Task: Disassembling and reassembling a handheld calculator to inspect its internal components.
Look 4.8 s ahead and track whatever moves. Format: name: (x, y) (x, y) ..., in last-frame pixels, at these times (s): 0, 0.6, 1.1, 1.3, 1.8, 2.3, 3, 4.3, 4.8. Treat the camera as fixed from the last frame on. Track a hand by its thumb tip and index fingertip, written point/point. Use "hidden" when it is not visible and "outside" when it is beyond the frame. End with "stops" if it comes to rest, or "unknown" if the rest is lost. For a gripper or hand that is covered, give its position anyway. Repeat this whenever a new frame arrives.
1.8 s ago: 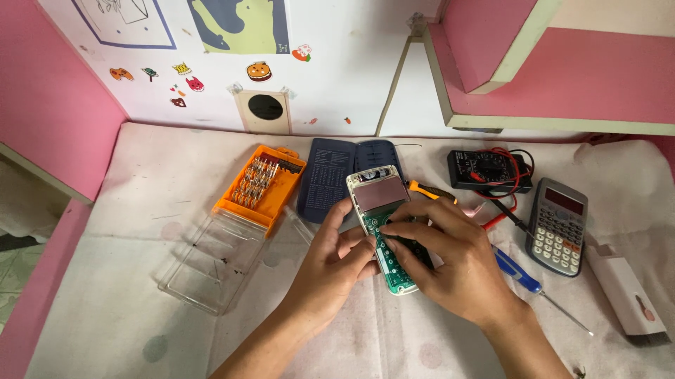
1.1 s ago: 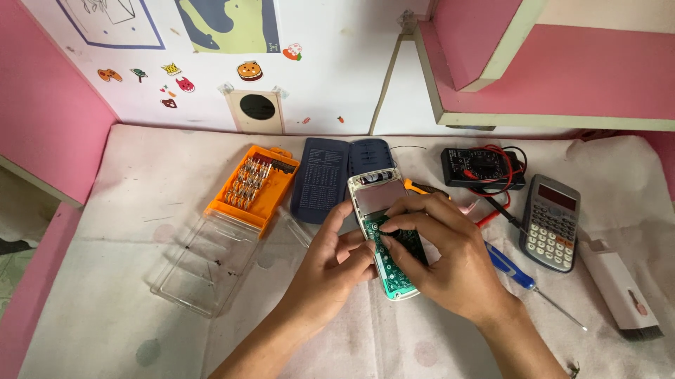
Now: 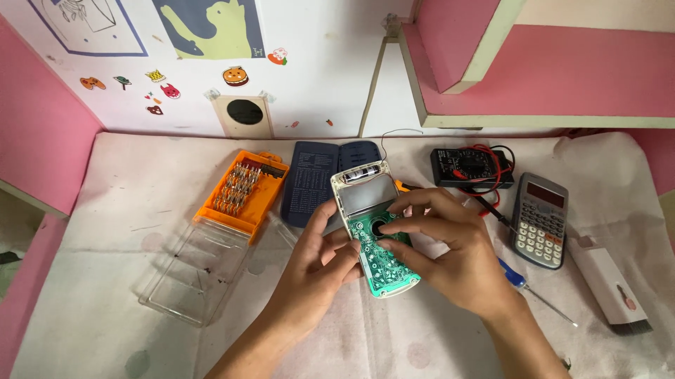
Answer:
opened white calculator with green circuit board: (374, 227) (372, 223) (350, 209) (328, 195) (338, 199) (348, 206) (371, 230) (368, 236) (372, 238)
left hand: (359, 244)/(356, 200) (361, 248)/(357, 204) (336, 233)/(324, 189) (316, 212)/(298, 178) (326, 218)/(313, 181) (334, 229)/(322, 188) (358, 246)/(357, 207) stops
right hand: (384, 245)/(381, 230) (379, 246)/(385, 238) (373, 288)/(376, 290) (322, 326)/(319, 318) (308, 323)/(315, 324) (381, 263)/(378, 255) (379, 242)/(373, 238) (376, 245)/(366, 236) (371, 243)/(365, 233)

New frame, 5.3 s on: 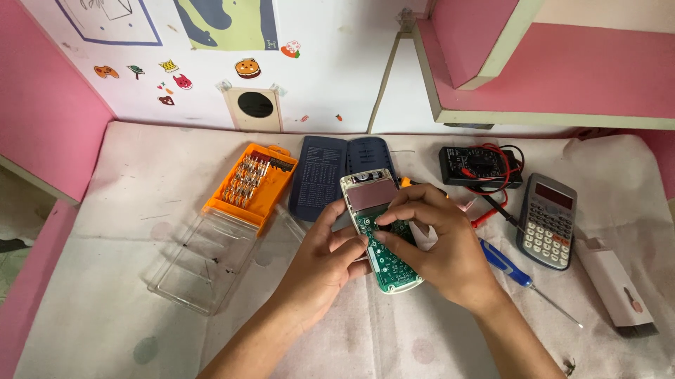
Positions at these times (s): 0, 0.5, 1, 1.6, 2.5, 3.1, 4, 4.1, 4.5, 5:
opened white calculator with green circuit board: (381, 230) (382, 229) (381, 230) (386, 232) (382, 227) (349, 202) (383, 232) (382, 232) (380, 232) (377, 230)
left hand: (368, 237)/(366, 198) (369, 235)/(368, 199) (367, 237)/(365, 200) (370, 241)/(365, 203) (365, 234)/(362, 200) (336, 213)/(324, 177) (373, 239)/(372, 205) (374, 237)/(372, 205) (370, 237)/(369, 201) (369, 233)/(368, 202)
right hand: (378, 235)/(376, 221) (393, 232)/(389, 223) (381, 238)/(379, 233) (383, 238)/(387, 211) (408, 220)/(398, 211) (439, 266)/(430, 260) (381, 228)/(377, 224) (381, 228)/(378, 223) (385, 234)/(371, 224) (379, 237)/(370, 227)

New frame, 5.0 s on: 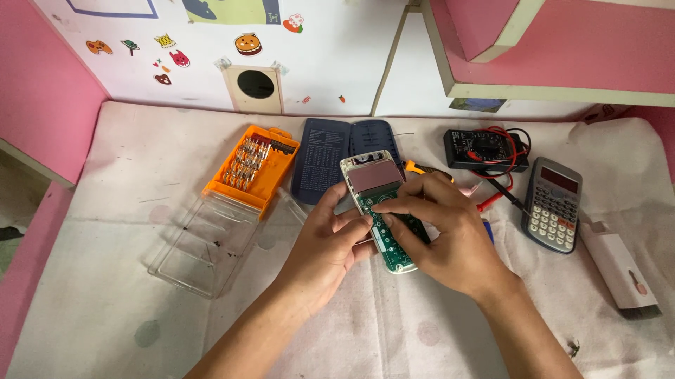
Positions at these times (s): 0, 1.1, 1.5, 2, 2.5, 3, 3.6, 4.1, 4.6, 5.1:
opened white calculator with green circuit board: (383, 212) (380, 207) (376, 209) (382, 221) (381, 233) (385, 236) (380, 237) (381, 248) (375, 254) (377, 254)
left hand: (374, 215)/(373, 184) (362, 212)/(361, 181) (363, 213)/(357, 181) (370, 223)/(369, 189) (368, 210)/(373, 193) (376, 213)/(378, 204) (371, 208)/(373, 196) (373, 211)/(372, 211) (374, 212)/(369, 206) (363, 209)/(371, 205)
right hand: (385, 218)/(376, 208) (401, 205)/(404, 194) (396, 216)/(402, 199) (416, 200)/(405, 187) (405, 205)/(400, 203) (407, 204)/(399, 203) (398, 209)/(389, 200) (401, 212)/(392, 195) stops

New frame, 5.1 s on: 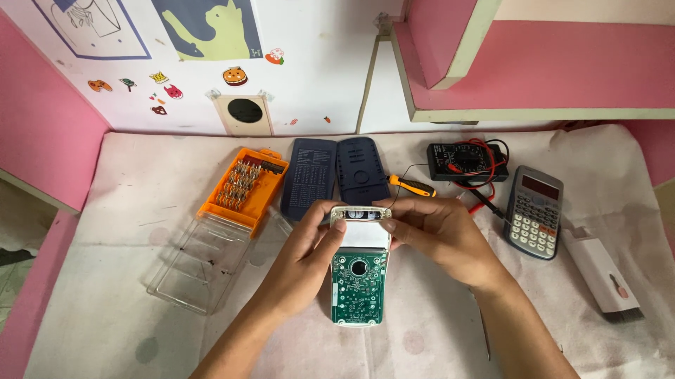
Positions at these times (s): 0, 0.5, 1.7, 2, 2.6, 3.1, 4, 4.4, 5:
right hand: (384, 225)/(371, 209) (384, 226)/(371, 209) (377, 228)/(370, 211) (377, 238)/(370, 197) (381, 227)/(382, 225) (376, 222)/(380, 223) (385, 218)/(382, 208) (377, 226)/(386, 205) (378, 226)/(383, 211)

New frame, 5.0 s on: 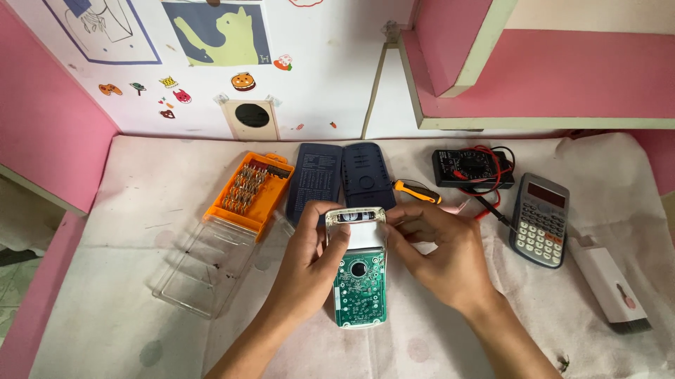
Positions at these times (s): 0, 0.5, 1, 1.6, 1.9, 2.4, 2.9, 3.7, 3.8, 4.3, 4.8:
left hand: (348, 228)/(347, 221) (350, 228)/(347, 219) (349, 228)/(346, 219) (352, 230)/(347, 223) (356, 232)/(344, 222) (358, 232)/(347, 223) (361, 235)/(345, 223) (368, 236)/(344, 223) (368, 235)/(344, 222) (364, 237)/(345, 223) (358, 230)/(338, 216)
right hand: (384, 231)/(389, 217) (391, 227)/(388, 217) (389, 228)/(388, 217) (385, 229)/(386, 216) (381, 234)/(380, 221) (384, 233)/(382, 224) (384, 233)/(381, 220) (384, 233)/(379, 220) (383, 231)/(377, 220) (384, 233)/(382, 226) (376, 242)/(370, 218)

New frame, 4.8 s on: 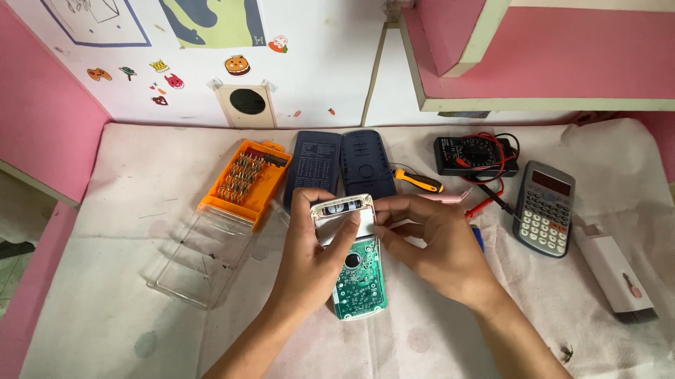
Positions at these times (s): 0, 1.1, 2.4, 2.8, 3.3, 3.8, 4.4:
right hand: (374, 231)/(368, 207) (379, 239)/(367, 210) (381, 223)/(378, 219) (373, 227)/(380, 226) (373, 228)/(379, 218) (382, 230)/(372, 223) (372, 236)/(367, 220)

